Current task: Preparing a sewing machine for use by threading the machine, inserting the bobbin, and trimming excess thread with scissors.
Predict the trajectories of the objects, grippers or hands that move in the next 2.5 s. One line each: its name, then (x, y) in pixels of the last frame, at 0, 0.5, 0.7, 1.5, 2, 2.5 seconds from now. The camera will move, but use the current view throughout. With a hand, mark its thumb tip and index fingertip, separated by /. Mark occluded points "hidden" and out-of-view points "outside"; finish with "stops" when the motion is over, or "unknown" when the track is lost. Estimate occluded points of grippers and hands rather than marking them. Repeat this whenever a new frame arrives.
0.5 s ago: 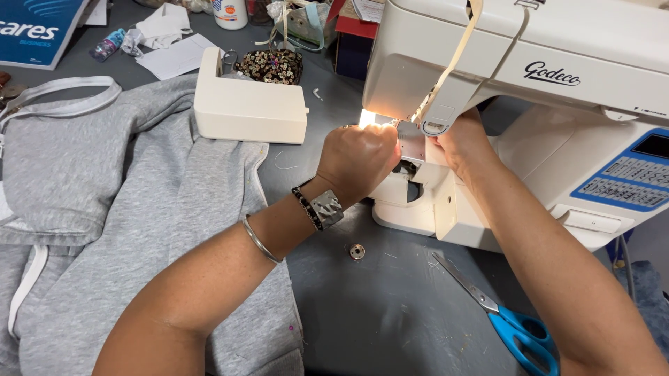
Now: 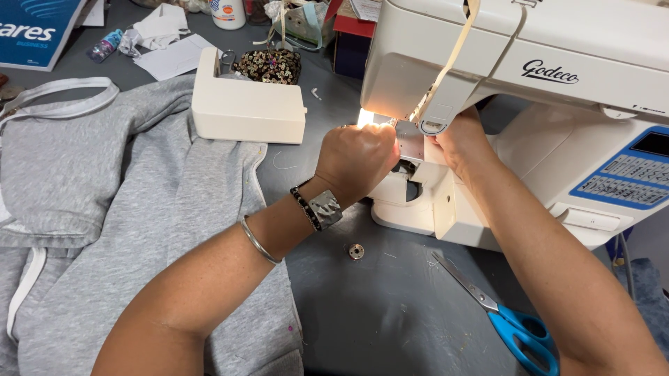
left hand: (389, 145)/(380, 151) (387, 140)/(379, 150) (387, 140)/(378, 150) (387, 138)/(378, 149) (390, 145)/(377, 155) (379, 155)/(381, 143)
right hand: (412, 119)/(417, 115) (409, 119)/(415, 116) (408, 120)/(415, 117) (402, 122)/(412, 121) (409, 138)/(418, 136) (420, 137)/(433, 143)

